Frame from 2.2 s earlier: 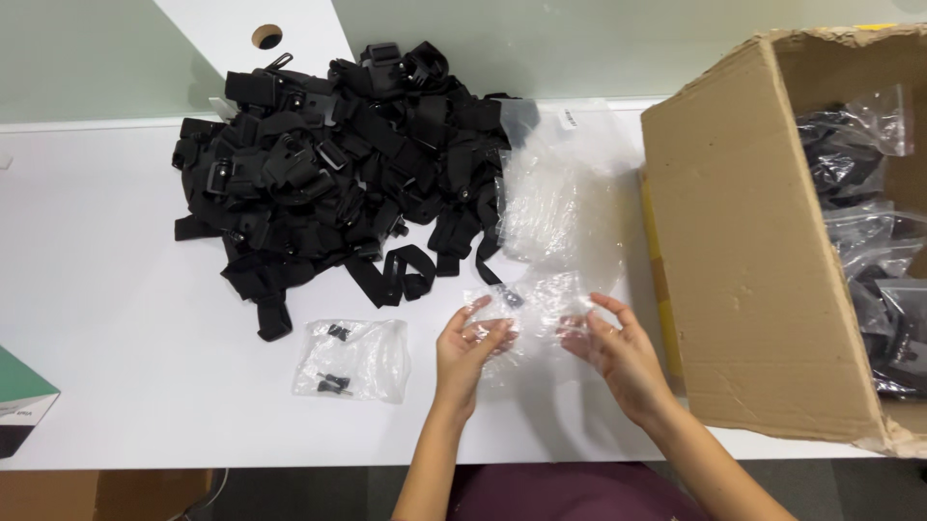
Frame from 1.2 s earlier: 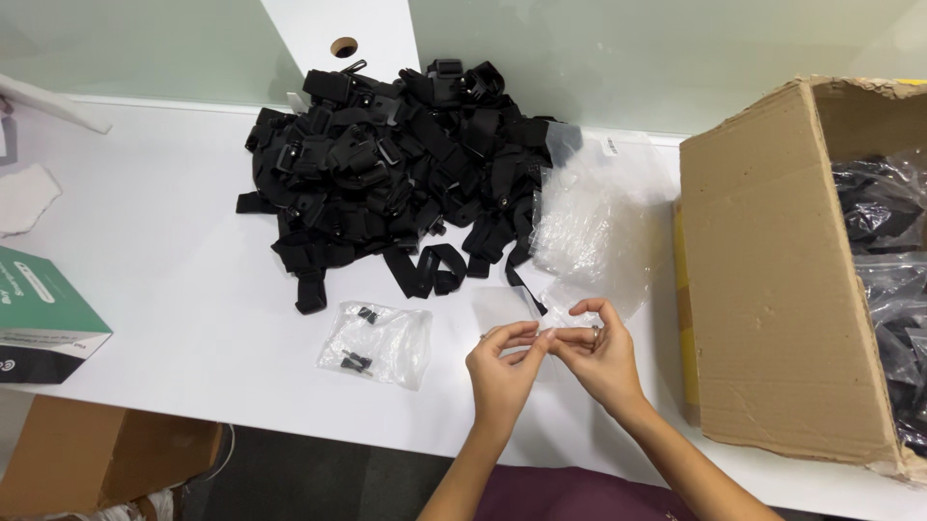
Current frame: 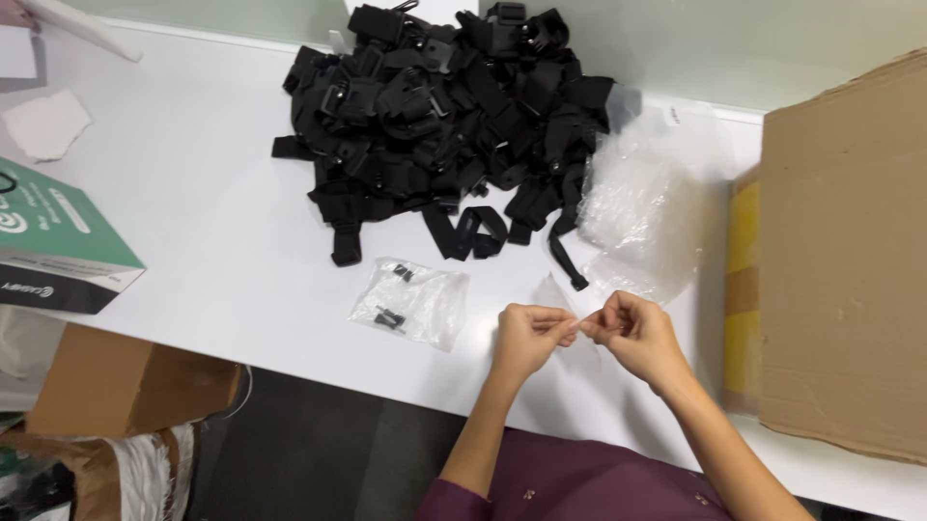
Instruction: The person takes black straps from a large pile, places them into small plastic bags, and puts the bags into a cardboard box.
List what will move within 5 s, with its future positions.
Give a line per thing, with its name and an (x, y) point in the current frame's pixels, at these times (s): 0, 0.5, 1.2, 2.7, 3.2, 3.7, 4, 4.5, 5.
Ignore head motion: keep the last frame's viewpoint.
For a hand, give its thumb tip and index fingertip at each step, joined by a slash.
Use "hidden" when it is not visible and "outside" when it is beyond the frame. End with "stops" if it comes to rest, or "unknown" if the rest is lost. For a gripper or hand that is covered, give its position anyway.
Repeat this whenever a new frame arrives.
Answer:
small clear plastic bag: (565, 316) (547, 308) (540, 300) (555, 332) stops
black strap with mount: hidden hidden hidden (538, 108) (567, 157) (539, 279) (533, 282) (528, 295) (528, 295)
left hand: (574, 321)/(571, 316) (549, 321)/(547, 305) (526, 316)/(526, 303) (412, 198)/(411, 183) (453, 217)/(461, 212) (387, 298)/(384, 290) (374, 311)/(356, 299) (376, 323)/(366, 299) (382, 320)/(368, 298)
right hand: (585, 326)/(611, 330) (558, 320)/(579, 324) (543, 316)/(540, 308) (518, 94)/(522, 79) (588, 164)/(575, 151) (543, 299)/(544, 281) (509, 317)/(506, 296) (463, 322)/(447, 315) (434, 330)/(411, 305)

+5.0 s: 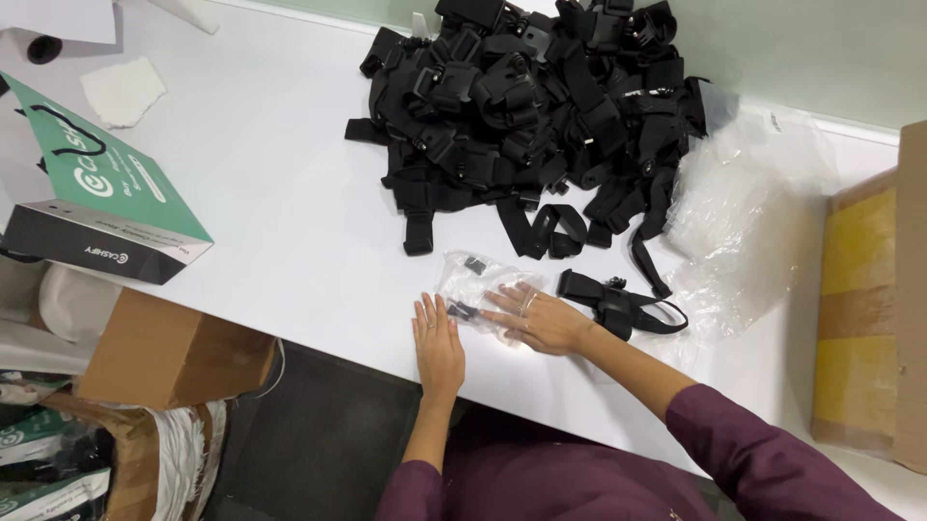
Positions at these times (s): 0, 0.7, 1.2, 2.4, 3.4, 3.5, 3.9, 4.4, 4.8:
black strap with mount: (616, 305) (616, 305) (616, 305) (626, 302) (635, 326) (631, 329) (632, 330) (644, 337) (642, 338)
black thumb screw: (465, 308) (465, 310) (510, 319) (717, 334) (666, 313) (662, 314) (668, 310) (680, 321) (675, 322)
clear bag of screws and nuts: (490, 295) (490, 301) (487, 305) (471, 297) stops
left hand: (451, 321)/(436, 297) (453, 322)/(433, 298) (452, 326)/(430, 300) (618, 293)/(606, 257) (645, 314)/(651, 295) (647, 317)/(650, 298) (644, 316)/(647, 300) (660, 328)/(660, 311) (665, 331)/(660, 315)
right hand: (506, 335)/(483, 307) (486, 343)/(469, 325) (523, 337)/(510, 329) (719, 342)/(734, 342) (667, 319)/(659, 305) (658, 323)/(652, 309) (668, 317)/(658, 305) (684, 323)/(668, 313) (682, 327)/(666, 318)

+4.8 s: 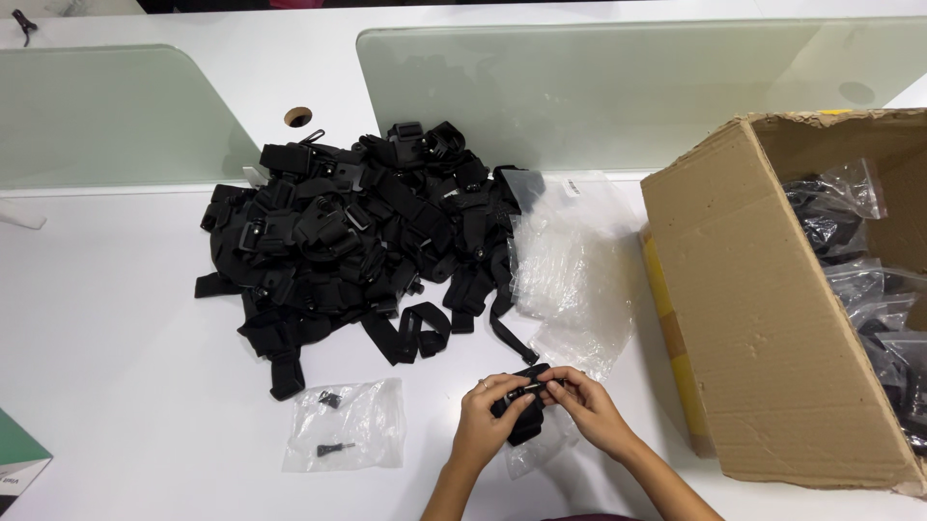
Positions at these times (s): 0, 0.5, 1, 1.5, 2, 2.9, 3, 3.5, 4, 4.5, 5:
black strap with mount: (523, 407) (518, 405) (513, 406) (505, 409) (501, 409) (493, 410) (494, 411) (496, 388) (511, 378) (528, 381) (532, 408)
black thumb screw: (546, 384) (542, 386) (525, 386) (519, 382) (512, 386) (518, 388) (525, 389) (526, 362) (538, 341) (556, 350) (565, 367)
left hand: (531, 399)/(526, 383) (523, 396)/(520, 382) (511, 394)/(510, 379) (500, 391)/(497, 376) (497, 395)/(495, 379) (501, 402)/(499, 386) (503, 399)/(499, 383) (506, 377)/(501, 361) (520, 357)/(518, 339) (541, 363)/(535, 342) (550, 382)/(543, 361)
right hand: (552, 386)/(541, 379) (545, 389)/(535, 383) (531, 388)/(519, 382) (527, 379)/(517, 379) (517, 385)/(508, 382) (525, 394)/(522, 374) (528, 399)/(523, 385) (544, 389)/(548, 353) (551, 357)/(551, 342) (574, 362)/(565, 346) (583, 380)/(574, 381)

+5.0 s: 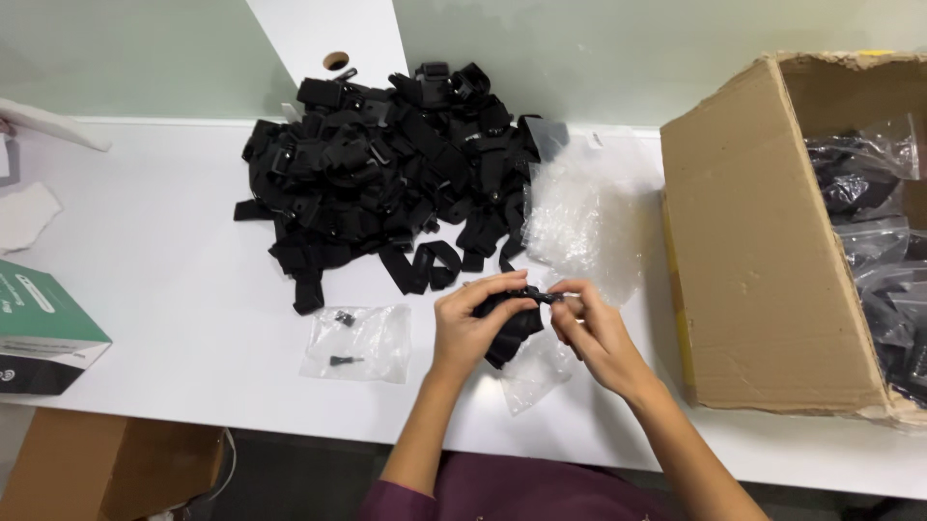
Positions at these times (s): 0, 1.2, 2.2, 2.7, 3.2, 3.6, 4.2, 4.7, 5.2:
black strap with mount: (510, 324) (517, 331) (517, 325) (536, 315) (541, 334) (537, 330) (539, 330) (546, 308) (551, 314)
black thumb screw: (550, 297) (555, 303) (555, 304) (564, 332) (588, 333) (569, 343) (568, 325) hidden hidden
left hand: (528, 302)/(523, 281) (530, 312)/(525, 292) (532, 308)/(527, 285) (512, 293)/(513, 277) (526, 331)/(522, 318) (530, 312)/(543, 294) (545, 312)/(560, 301) (565, 337)/(554, 308) (571, 305)/(552, 286)
right hand: (565, 308)/(559, 312) (559, 307)/(554, 294) (564, 294)/(583, 322) (578, 316)/(591, 344) (603, 313)/(617, 343) (579, 318)/(607, 341) (578, 294)/(610, 326) (572, 301)/(587, 342) (584, 315)/(582, 314)

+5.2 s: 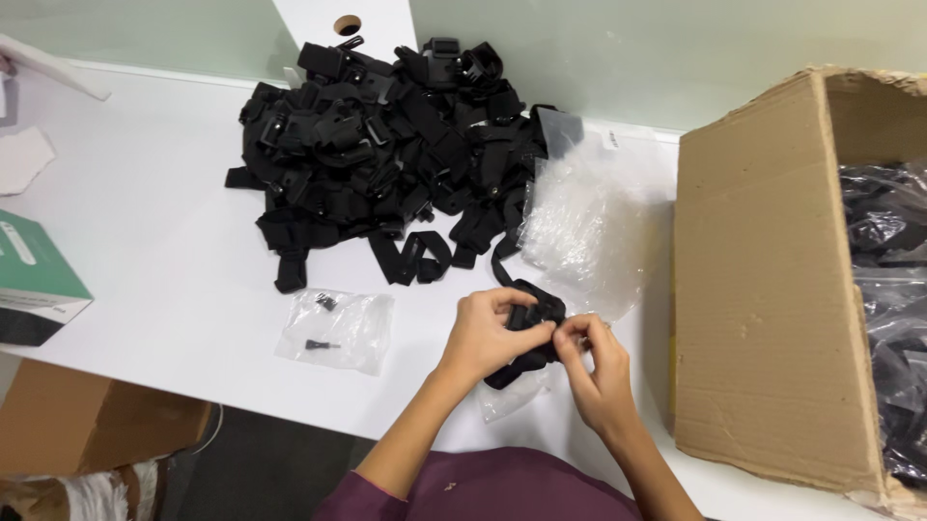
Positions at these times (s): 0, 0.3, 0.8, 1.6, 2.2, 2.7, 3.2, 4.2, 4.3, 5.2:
black strap with mount: (527, 333) (537, 333) (568, 337) (566, 326) (571, 330) (552, 339) (562, 339) (548, 320) (553, 321) (553, 339)
left hand: (548, 327)/(534, 302) (546, 316)/(525, 279) (532, 292)/(537, 289) (532, 315)/(534, 317) (553, 349)/(555, 304) (536, 328)/(531, 306) (542, 329)/(533, 310) (540, 319)/(541, 299) (544, 329)/(553, 310) (557, 341)/(544, 318)
right hand: (562, 338)/(560, 336) (544, 373)/(554, 331) (571, 351)/(597, 307) (586, 330)/(576, 341) (574, 343)/(588, 300) (576, 343)/(571, 313) (579, 340)/(595, 322) (576, 338)/(544, 357) (582, 338)/(548, 350) (556, 356)/(579, 336)

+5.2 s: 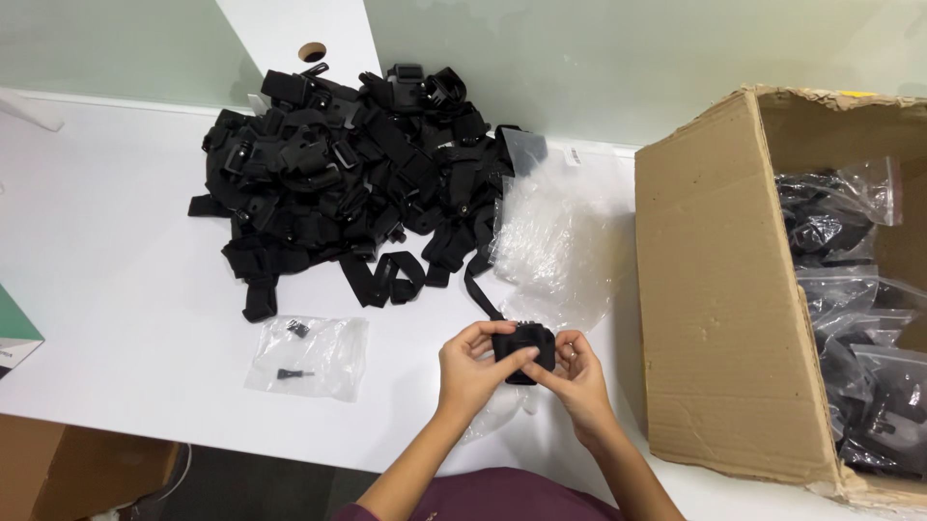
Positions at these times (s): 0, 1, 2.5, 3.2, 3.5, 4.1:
small clear plastic bag: (495, 412) (495, 412) (489, 367) (481, 381) (486, 385) (493, 375)
black strap with mount: (524, 352) (562, 364) (525, 368) (505, 367) (505, 370) (513, 359)
left hand: (527, 353)/(514, 332) (540, 411)/(547, 406) (502, 392)/(501, 340) (523, 405)/(501, 348) (492, 360)/(501, 356) (504, 374)/(508, 344)
right hand: (528, 368)/(550, 346) (584, 350)/(548, 353) (543, 347)/(537, 350) (523, 373)/(528, 362) (520, 385)/(523, 366) (524, 380)/(535, 344)

